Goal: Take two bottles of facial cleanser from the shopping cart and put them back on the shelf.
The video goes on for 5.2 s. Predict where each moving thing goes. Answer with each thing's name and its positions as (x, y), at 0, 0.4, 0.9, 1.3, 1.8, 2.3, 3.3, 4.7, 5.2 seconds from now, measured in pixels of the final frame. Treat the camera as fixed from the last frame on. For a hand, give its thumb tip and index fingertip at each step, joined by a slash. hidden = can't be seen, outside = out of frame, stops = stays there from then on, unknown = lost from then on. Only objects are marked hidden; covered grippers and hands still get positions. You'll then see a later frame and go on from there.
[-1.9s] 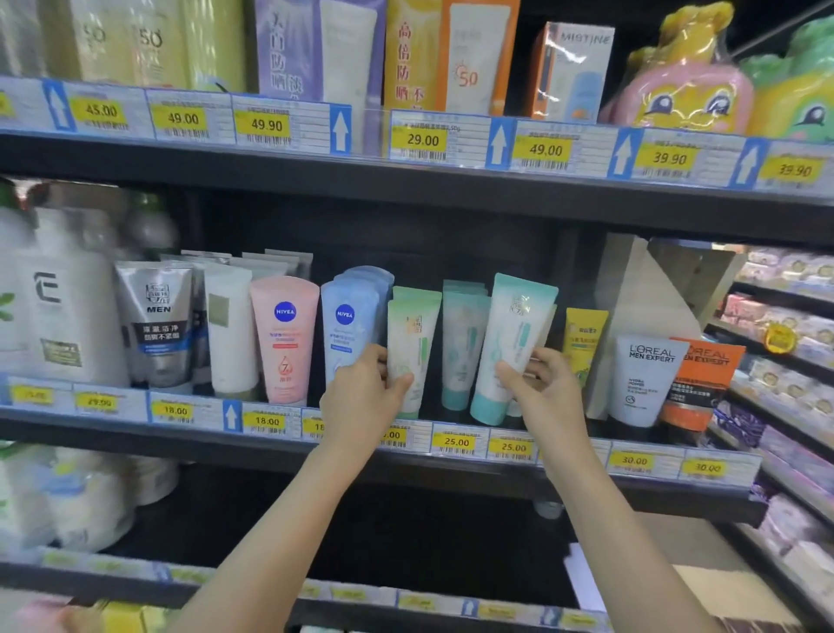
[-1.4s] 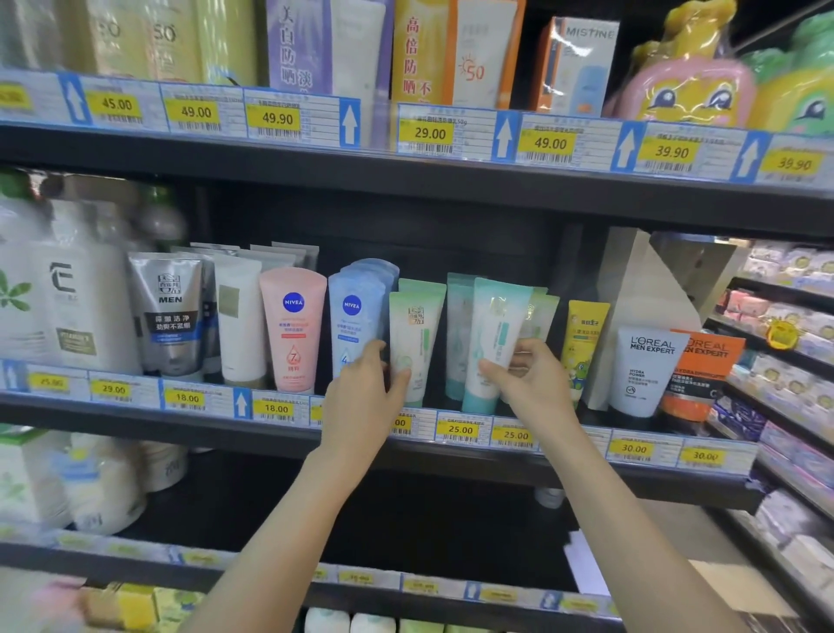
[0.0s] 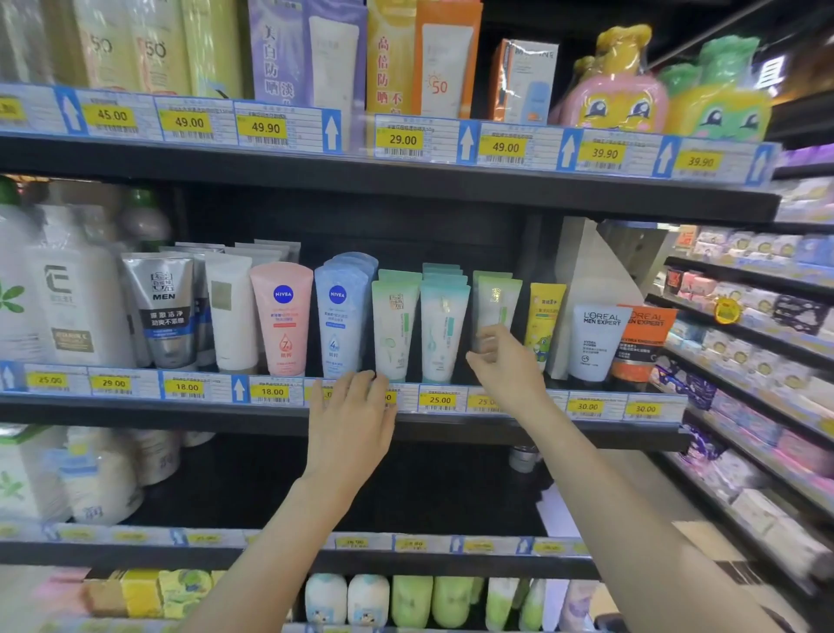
left hand: (382, 417)/(374, 388) (479, 435)/(474, 419) (649, 488)/(650, 480) (805, 615)/(803, 589) outside outside outside outside outside
right hand: (468, 349)/(477, 329) (571, 392)/(570, 375) (746, 512)/(756, 496) outside outside outside outside outside outside

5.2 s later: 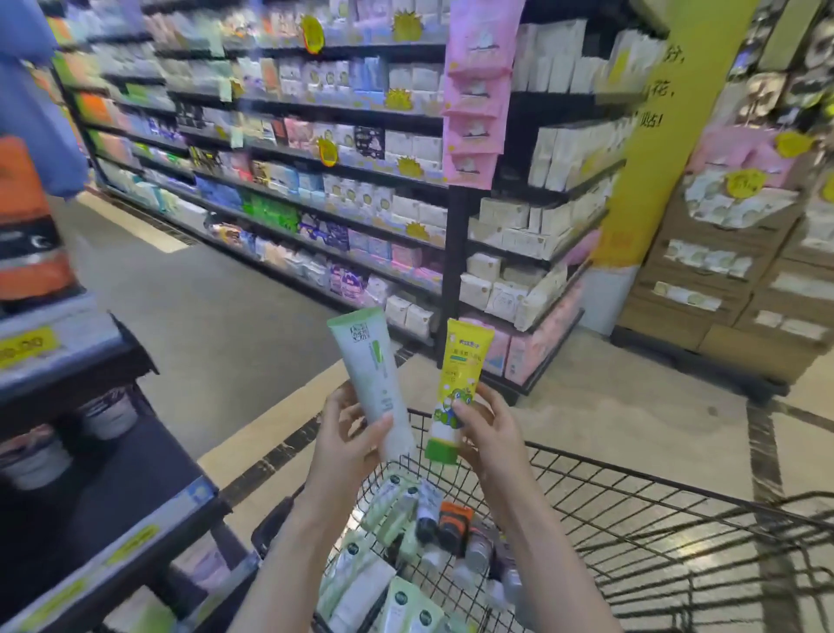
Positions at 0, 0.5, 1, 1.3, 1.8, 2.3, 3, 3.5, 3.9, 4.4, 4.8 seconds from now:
white cleanser tube with lime top: (373, 378) (102, 303) outside outside outside outside outside stops
yellow frog cleanser tube: (457, 388) (296, 293) outside outside outside outside outside outside outside stops
left hand: (389, 415)/(368, 381) (138, 374)/(35, 306) unknown
right hand: (451, 404)/(460, 383) (287, 320)/(301, 277) outside outside outside outside outside outside outside (172, 368)/(181, 316) (424, 492)/(437, 445)

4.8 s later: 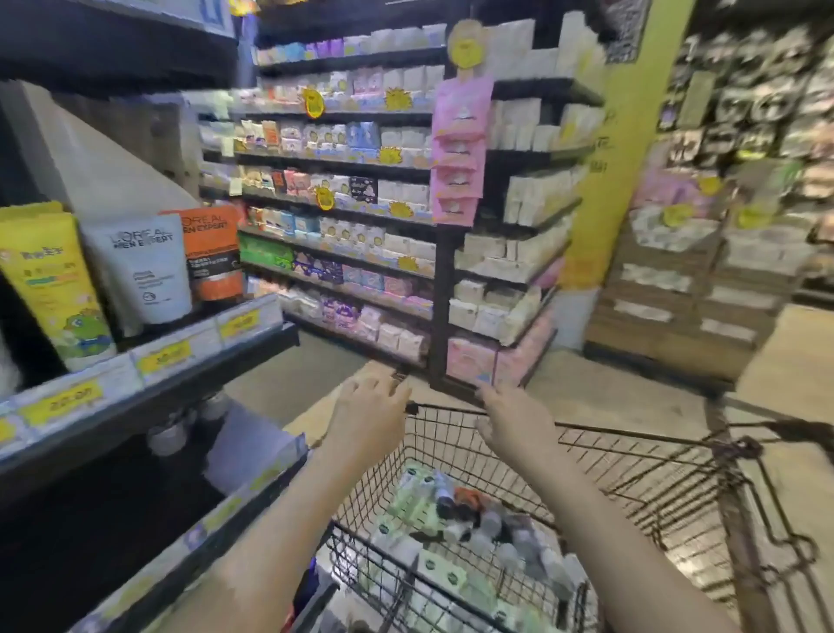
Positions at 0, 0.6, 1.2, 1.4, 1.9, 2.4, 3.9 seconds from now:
pale blue L'Oreal Men Expert tube: (444, 493) (444, 493) (444, 493) (444, 493) (441, 491) (440, 461) (252, 293)
orange L'Oreal Men Expert tube: (468, 502) (468, 502) (468, 502) (468, 502) (464, 502) (472, 471) (351, 265)
left hand: (402, 404)/(404, 381) (453, 454)/(457, 436) (441, 472)/(436, 474) (444, 484)/(436, 489) (443, 487)/(437, 493) (441, 459)/(436, 457) (249, 307)/(229, 288)
right hand: (474, 413)/(477, 387) (509, 461)/(509, 452) (477, 478)/(484, 484) (472, 486)/(476, 504) (466, 501)/(466, 509) (469, 475)/(471, 479) (352, 284)/(355, 273)

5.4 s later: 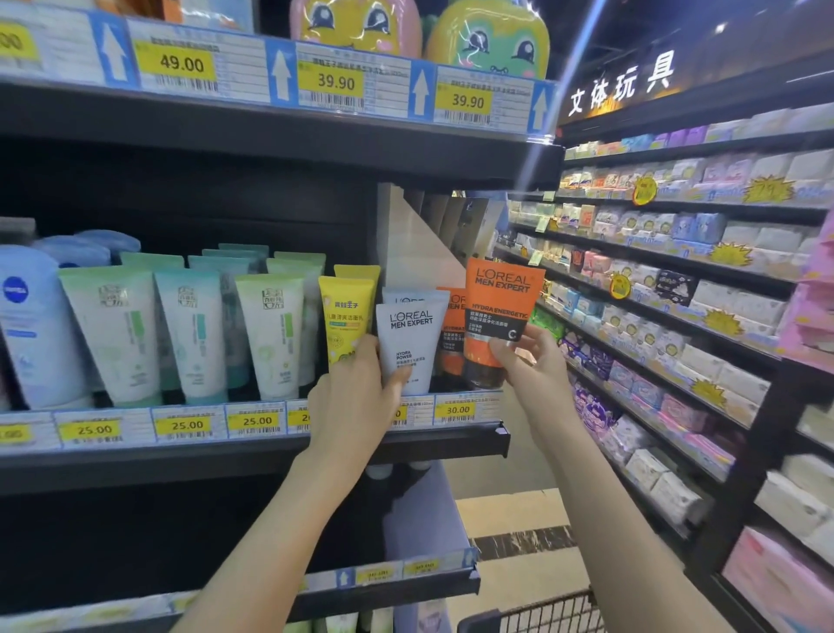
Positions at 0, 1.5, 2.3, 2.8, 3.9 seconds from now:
orange L'Oreal Men Expert tube: (496, 320) (475, 346) stops
left hand: (405, 355)/(372, 339) (388, 460)/(376, 404) (644, 530)/(649, 500) outside outside
right hand: (492, 332)/(506, 317) (504, 379)/(513, 368) (708, 561)/(731, 541) outside outside

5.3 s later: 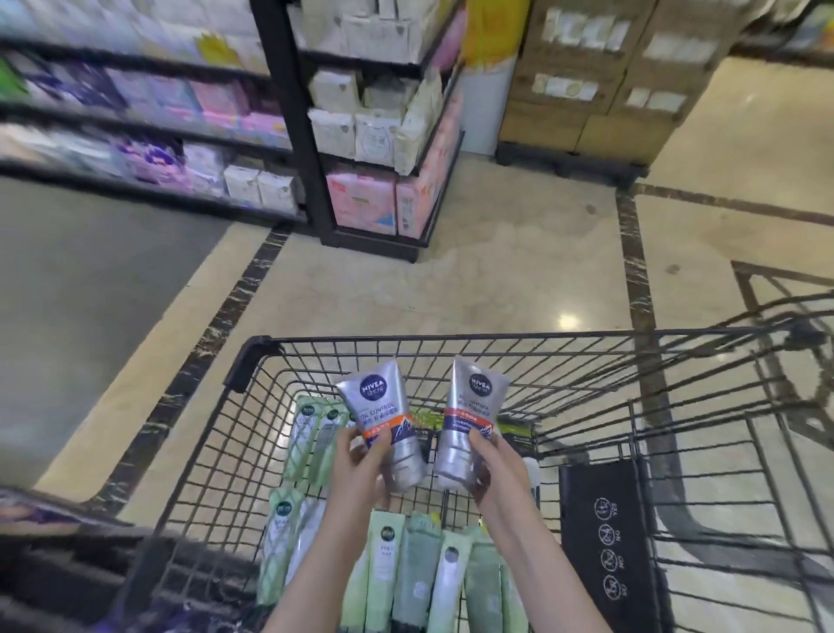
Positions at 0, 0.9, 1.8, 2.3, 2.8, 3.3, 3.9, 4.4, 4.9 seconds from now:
silver Nivea Men tube with red stripe: (469, 423) outside hidden hidden hidden outside hidden hidden hidden
left hand: (389, 433)/(378, 425) outside unknown
right hand: (463, 433)/(462, 424) (237, 589)/(284, 486) outside outside outside outside outside unknown

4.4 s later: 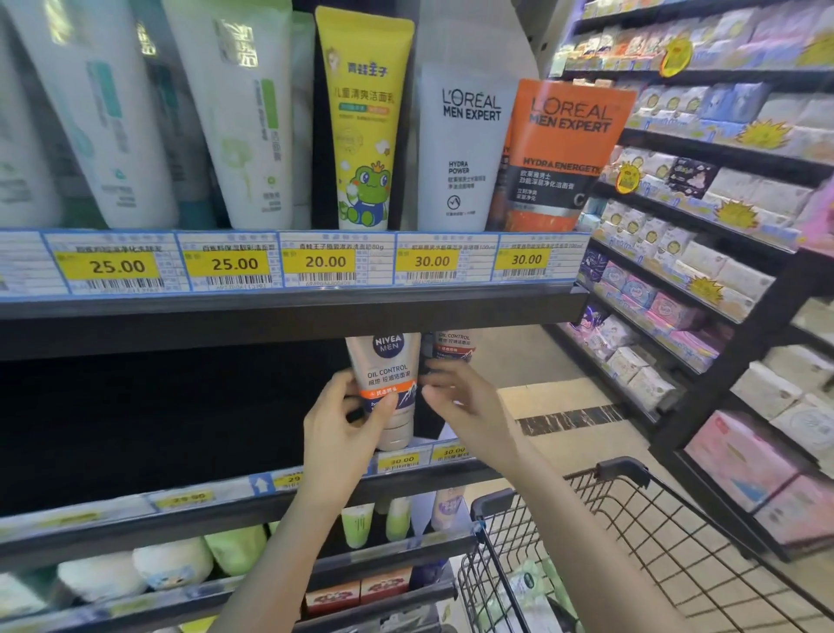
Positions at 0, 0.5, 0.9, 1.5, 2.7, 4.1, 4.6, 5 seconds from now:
silver Nivea Men tube with orange stripe: (387, 382) (396, 382) (397, 363) (392, 360) (399, 363) hidden hidden hidden
left hand: (395, 393)/(375, 371) (384, 396)/(370, 368) (334, 458)/(326, 454) (329, 474)/(323, 455) (447, 464)/(438, 450) outside outside outside
right hand: (423, 387)/(423, 362) (408, 393)/(405, 373) (410, 364)/(410, 344) (406, 366)/(410, 353) (552, 444)/(548, 419) outside outside outside

